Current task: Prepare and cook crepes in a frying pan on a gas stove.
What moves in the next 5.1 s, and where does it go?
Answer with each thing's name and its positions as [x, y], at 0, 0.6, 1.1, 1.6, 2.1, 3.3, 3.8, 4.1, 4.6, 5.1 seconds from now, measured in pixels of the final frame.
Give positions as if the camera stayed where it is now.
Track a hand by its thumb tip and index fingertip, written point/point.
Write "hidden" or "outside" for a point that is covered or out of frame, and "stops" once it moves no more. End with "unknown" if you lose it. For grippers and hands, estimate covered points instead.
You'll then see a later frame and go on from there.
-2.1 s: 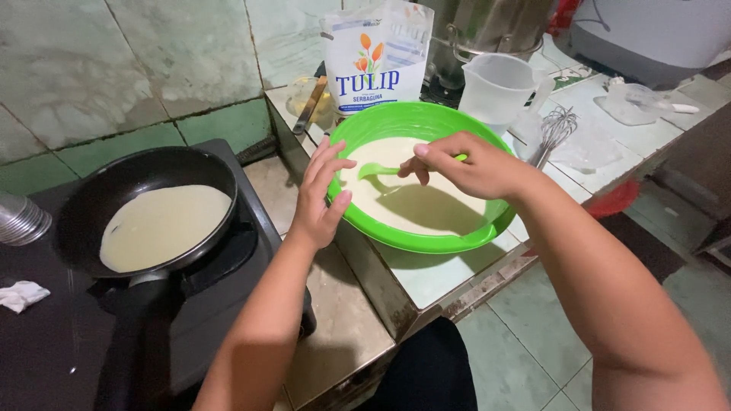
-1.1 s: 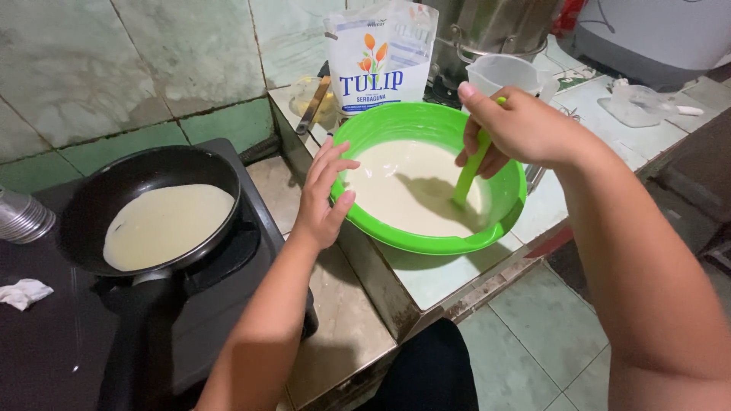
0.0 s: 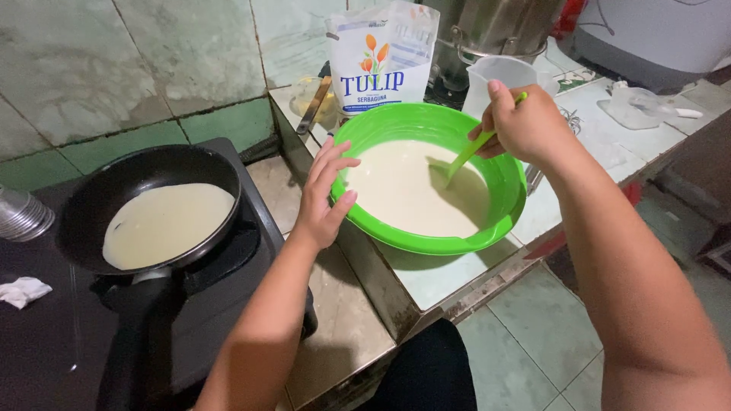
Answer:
green plastic ladle: [471, 151] [434, 145] [448, 185] [468, 173] [416, 156] [410, 162] [448, 145] [442, 145] [405, 168] [452, 160]
right hand: [491, 82]/[487, 128] [450, 96]/[444, 136] [469, 119]/[472, 171] [462, 129]/[475, 162] [422, 149]/[433, 171] [423, 100]/[427, 150] [458, 88]/[454, 135] [443, 98]/[444, 137] [421, 130]/[415, 167] [452, 138]/[460, 153]

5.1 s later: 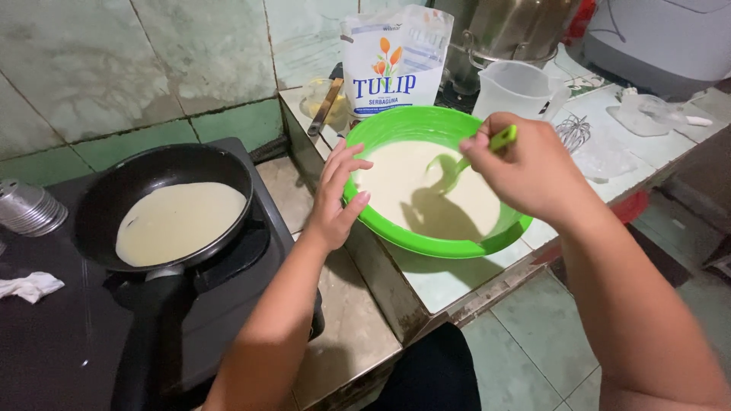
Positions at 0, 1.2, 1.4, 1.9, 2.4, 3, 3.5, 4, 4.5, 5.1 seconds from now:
green plastic ladle: [464, 163] [393, 182] [407, 195] [462, 158] [420, 151] [400, 176] [474, 162] [456, 149] [416, 150] [418, 186]
right hand: [465, 141]/[472, 156] [412, 202]/[418, 201] [438, 211]/[448, 211] [461, 155]/[467, 150] [419, 159]/[417, 152] [422, 192]/[432, 195] [488, 172]/[505, 179] [437, 170]/[432, 162] [411, 168]/[405, 163] [454, 200]/[471, 202]

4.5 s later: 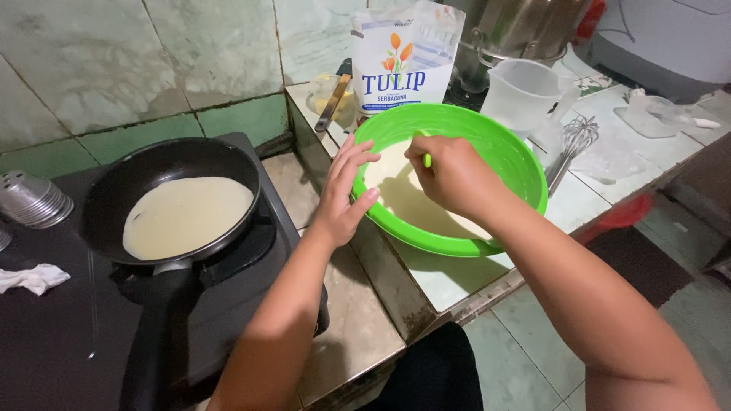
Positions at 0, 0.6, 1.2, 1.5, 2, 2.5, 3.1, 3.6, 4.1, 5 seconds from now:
green plastic ladle: [425, 148] [428, 184] [441, 143] [411, 155] [452, 195] [459, 142] [413, 152] [471, 200] [539, 171] [443, 158]
right hand: [419, 166]/[414, 161] [463, 199]/[482, 201] [434, 160]/[433, 153] [423, 177]/[429, 178] [500, 202]/[533, 209] [451, 156]/[452, 151] [418, 167]/[425, 168] [528, 206]/[542, 216] [574, 174]/[558, 171] [472, 184]/[453, 176]

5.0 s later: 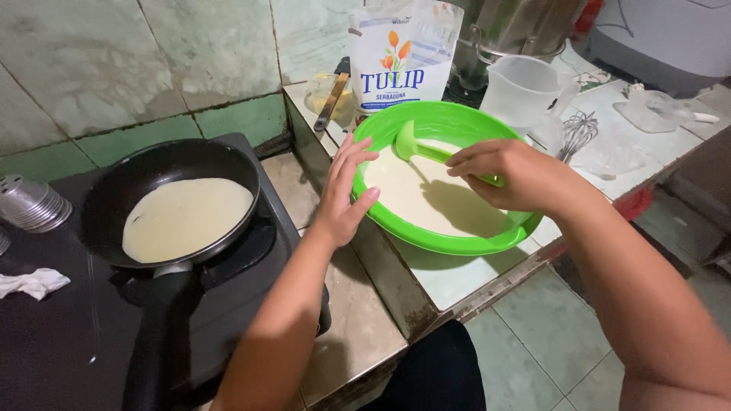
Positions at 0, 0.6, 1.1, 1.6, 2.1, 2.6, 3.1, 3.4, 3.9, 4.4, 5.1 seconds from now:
green plastic ladle: [442, 156] [496, 167] [516, 174] [498, 162] [472, 167] [439, 161] [489, 162] [504, 177] [513, 164] [519, 170] [433, 154]
right hand: [472, 182]/[452, 174] [523, 200]/[506, 181] [536, 208]/[522, 181] [520, 192]/[506, 175] [506, 200]/[486, 184] [473, 192]/[453, 182] [509, 192]/[495, 177] [512, 202]/[510, 184] [524, 186]/[521, 168] [524, 172]/[528, 165] [427, 143]/[436, 143]

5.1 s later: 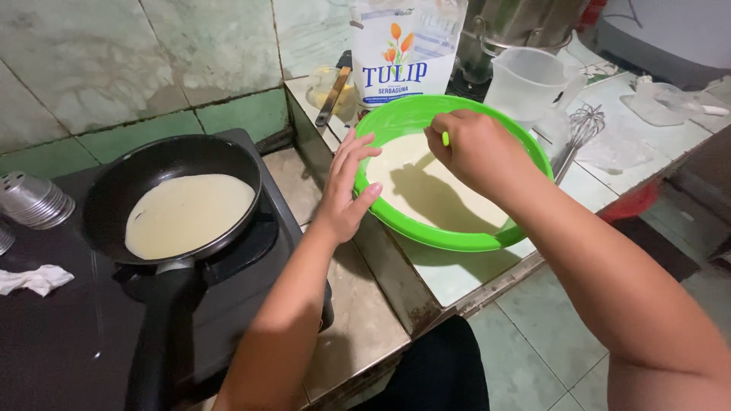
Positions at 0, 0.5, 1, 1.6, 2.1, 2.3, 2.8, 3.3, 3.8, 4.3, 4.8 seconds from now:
green plastic ladle: [435, 148] [427, 153] [492, 170] [485, 139] [496, 166] [534, 160] [509, 145] [474, 170] [515, 160] [460, 154] [519, 156]
left hand: [380, 185]/[377, 153] [379, 185]/[375, 152] [380, 185]/[377, 153] [379, 184]/[376, 153] [384, 183]/[382, 155] [363, 167]/[354, 134] [365, 166]/[352, 135] [368, 170]/[351, 135] stops
right hand: [430, 137]/[438, 137] [447, 123]/[437, 143] [507, 94]/[504, 144] [511, 94]/[497, 132] [522, 108]/[519, 145] [537, 99]/[536, 142] [519, 99]/[509, 132] [490, 135]/[479, 162] [510, 126]/[507, 153] [458, 171]/[455, 167] [507, 94]/[511, 145]

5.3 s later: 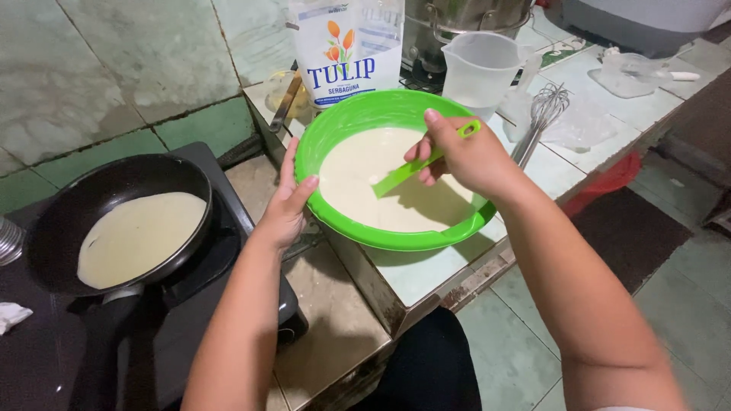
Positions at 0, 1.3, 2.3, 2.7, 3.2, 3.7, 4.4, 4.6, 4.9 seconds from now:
green plastic ladle: [413, 167] [426, 184] [479, 159] [471, 165] [505, 114] [438, 141] [436, 151] [453, 135] [492, 105]
right hand: [429, 110]/[428, 155] [439, 141]/[447, 185] [509, 102]/[500, 148] [530, 119]/[513, 150] [585, 76]/[548, 115] [447, 151]/[450, 154] [496, 102]/[468, 128] [526, 82]/[491, 111] [587, 42]/[538, 80]

